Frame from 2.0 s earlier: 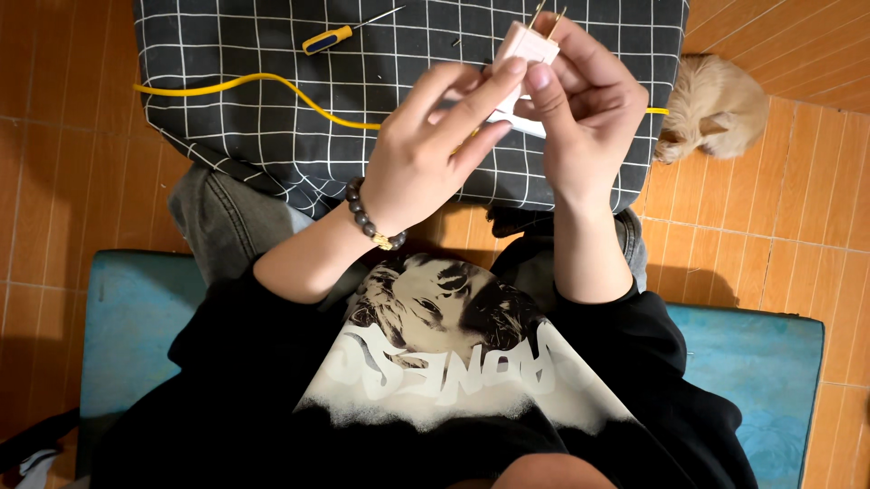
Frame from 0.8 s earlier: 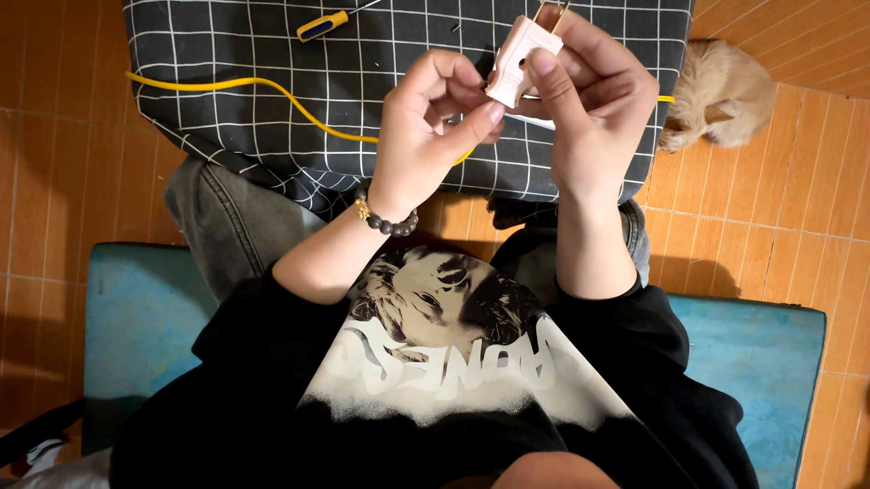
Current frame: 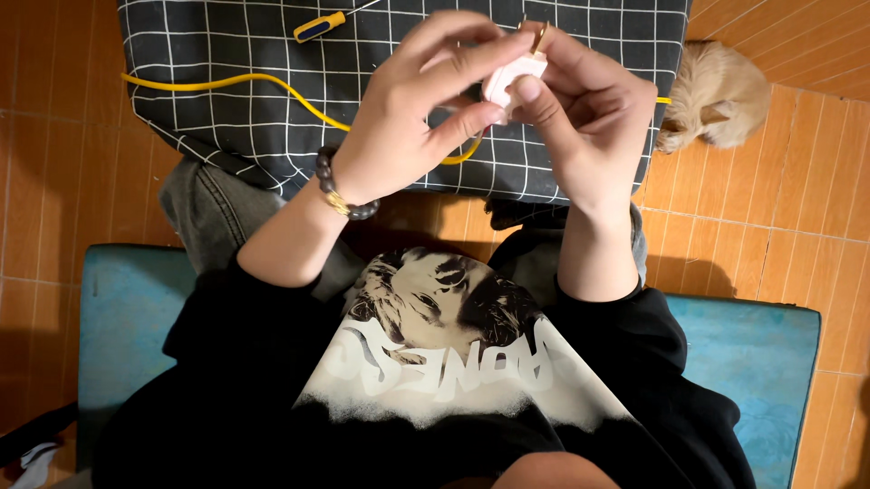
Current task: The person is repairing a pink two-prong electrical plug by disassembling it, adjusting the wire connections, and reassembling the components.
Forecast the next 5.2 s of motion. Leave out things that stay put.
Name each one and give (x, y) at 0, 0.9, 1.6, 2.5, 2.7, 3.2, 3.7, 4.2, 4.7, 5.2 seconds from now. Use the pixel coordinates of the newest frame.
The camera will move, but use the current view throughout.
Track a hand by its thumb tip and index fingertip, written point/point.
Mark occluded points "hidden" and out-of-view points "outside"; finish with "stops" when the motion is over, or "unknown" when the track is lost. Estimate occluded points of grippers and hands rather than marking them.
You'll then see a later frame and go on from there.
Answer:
pink two-prong plug: (515, 77) (510, 92) (504, 109) (514, 97) (514, 95) (555, 135) (537, 60) (537, 53) (539, 57) (510, 115)
left hand: (503, 104)/(518, 42) (504, 134)/(516, 54) (490, 142)/(506, 68) (492, 142)/(511, 52) (491, 141)/(504, 50) (533, 161)/(526, 119) (496, 113)/(493, 73) (493, 107)/(489, 103) (491, 105)/(484, 106) (496, 139)/(518, 55)
right hand: (522, 86)/(525, 30) (509, 106)/(521, 40) (494, 144)/(503, 87) (532, 103)/(522, 65) (529, 110)/(523, 65) (552, 141)/(553, 110) (564, 67)/(540, 27) (559, 59)/(533, 31) (561, 66)/(538, 37) (507, 138)/(516, 86)

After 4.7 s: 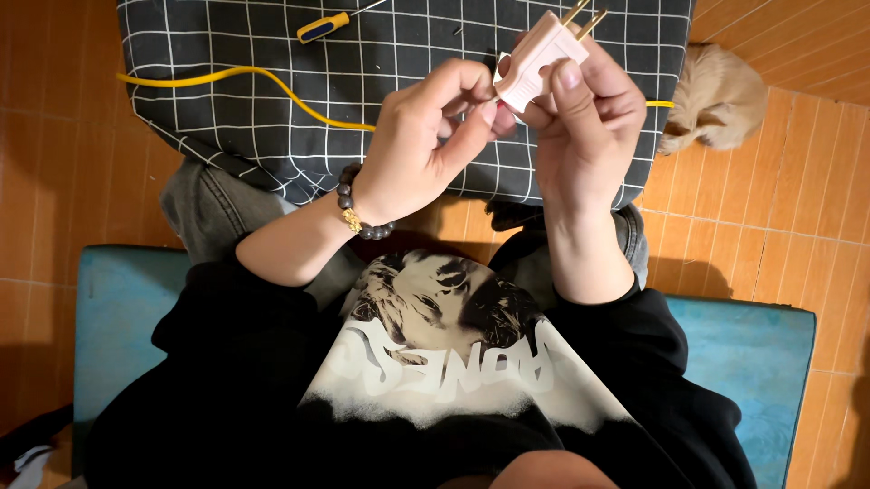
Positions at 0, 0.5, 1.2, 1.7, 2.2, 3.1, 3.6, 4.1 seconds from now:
pink two-prong plug: (540, 60) (511, 117) (521, 58) (502, 63) (505, 65) (491, 58) (519, 30) (528, 24)
left hand: (492, 107)/(484, 108) (497, 142)/(520, 58) (479, 94)/(482, 92) (431, 105)/(430, 123) (482, 65)/(471, 58) (475, 69)/(459, 30) (477, 4)/(466, 18) (441, 30)/(440, 44)
right hand: (562, 69)/(538, 39) (507, 140)/(517, 88) (535, 66)/(527, 26) (516, 62)/(506, 33) (522, 65)/(510, 33) (502, 60)/(499, 28) (529, 29)/(512, 24) (547, 22)/(516, 21)

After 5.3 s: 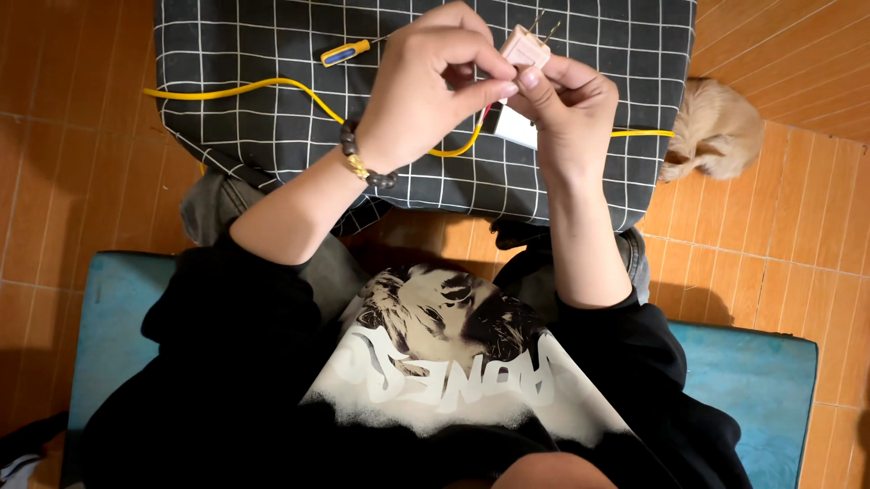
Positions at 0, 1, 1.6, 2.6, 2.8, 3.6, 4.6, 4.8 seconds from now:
pink two-prong plug: (525, 53) (517, 56) (515, 56) (538, 50) stops
yellow and blue screwdriver: (357, 48) (357, 48) (357, 48) outside (387, 7) (475, 115) (483, 117) (475, 110)
yellow electrical cable: (314, 95) (307, 94) (304, 94) (326, 114) (375, 127) (296, 89) (311, 99) (311, 98)
small dark screw: (517, 82) hidden hidden (537, 58) (542, 63) (542, 64) hidden hidden
left hand: (517, 86)/(510, 78) (514, 77)/(518, 44) (511, 72)/(510, 33) (366, 2)/(365, 9) unknown
right hand: (524, 74)/(523, 57) (517, 80)/(517, 56) (508, 88)/(506, 49) (526, 69)/(527, 49) (529, 74)/(533, 51) (530, 76)/(535, 59) (525, 74)/(536, 59) (521, 71)/(531, 56)

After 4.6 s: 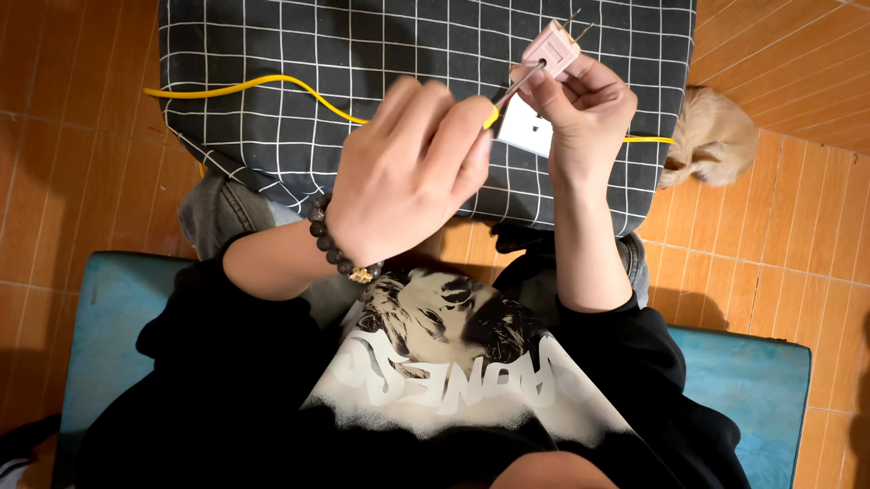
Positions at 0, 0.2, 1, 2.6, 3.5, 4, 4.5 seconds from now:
yellow and blue screwdriver: (492, 114) (484, 107) (445, 107) (462, 103) (412, 69) (385, 49) (385, 49)
white power socket block: (527, 128) (527, 128) (527, 128) (527, 128) (527, 128) (527, 128) (547, 122)
left hand: (482, 119)/(477, 120) (495, 127)/(475, 101) (467, 99)/(484, 51) (427, 103)/(509, 66) unknown
right hand: (531, 75)/(541, 60) (526, 71)/(536, 57) (522, 70)/(530, 56) (518, 73)/(531, 54) (525, 75)/(536, 56) (537, 67)/(531, 55) (542, 115)/(551, 76)

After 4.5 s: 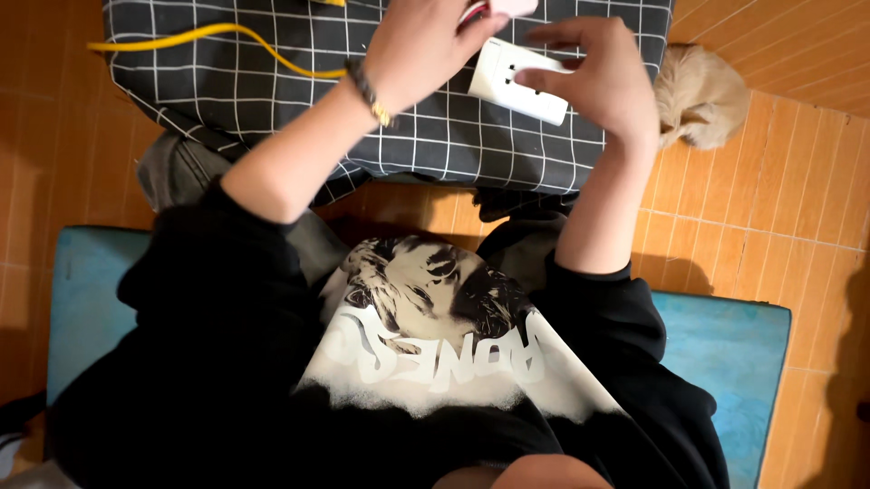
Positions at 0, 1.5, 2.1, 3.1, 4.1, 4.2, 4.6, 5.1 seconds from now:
pink two-prong plug: (508, 7) (522, 64) (551, 48) (557, 66) outside outside outside outside
yellow and blue screwdriver: (334, 3) (334, 3) (334, 3) (334, 3) (334, 3) outside outside hidden
yellow electrical cable: (277, 57) (306, 55) (317, 55) (324, 55) (315, 66) (307, 57) (304, 40) (319, 50)
white power socket block: (522, 82) (527, 85) (531, 89) (548, 79) (477, 52) stops
left hand: (502, 20)/(485, 15) (525, 75)/(514, 75) (565, 47)/(555, 52) (557, 74)/(547, 62) outside (346, 6)/outside outside outside
right hand: (518, 75)/(527, 32) (542, 121)/(530, 57) (538, 121)/(545, 57) (545, 112)/(552, 64) outside outside outside outside/(486, 11)

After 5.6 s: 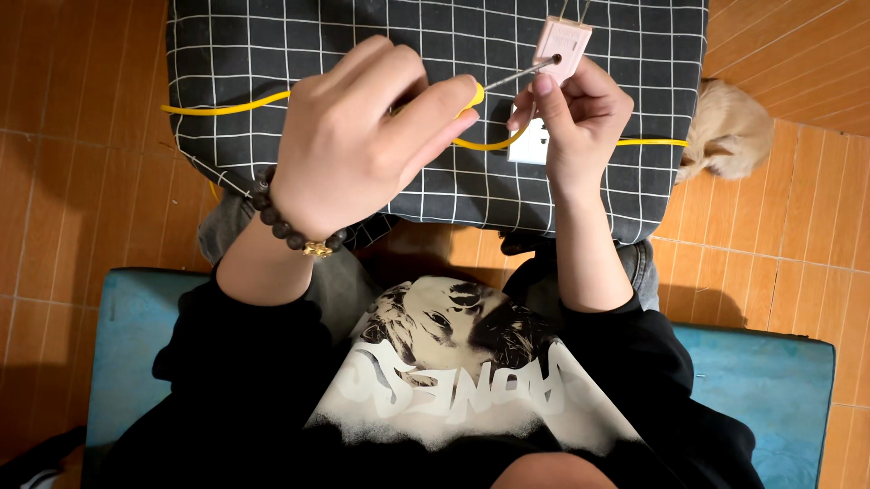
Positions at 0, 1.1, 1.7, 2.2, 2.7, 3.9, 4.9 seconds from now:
pink two-prong plug: (560, 52) (542, 50) (551, 46) (560, 42) (551, 42) (507, 61) (494, 71)
yellow and blue screwdriver: (473, 94) (479, 68) (473, 75) (479, 62) (478, 60) (451, 57) (442, 66)
yellow electrical cable: (279, 96) (330, 110) (327, 108) (338, 112) (338, 111) (327, 105) (319, 103)
left hand: (471, 92)/(459, 90) (462, 70)/(477, 59) (473, 65)/(461, 40) (462, 79)/(494, 27) (460, 70)/(493, 6) (448, 40)/(445, 12) (437, 48)/(433, 31)
right hand: (537, 73)/(531, 85) (524, 66)/(522, 63) (531, 63)/(528, 62) (537, 60)/(536, 49) (534, 58)/(530, 52) (496, 73)/(495, 86) (489, 80)/(490, 95)

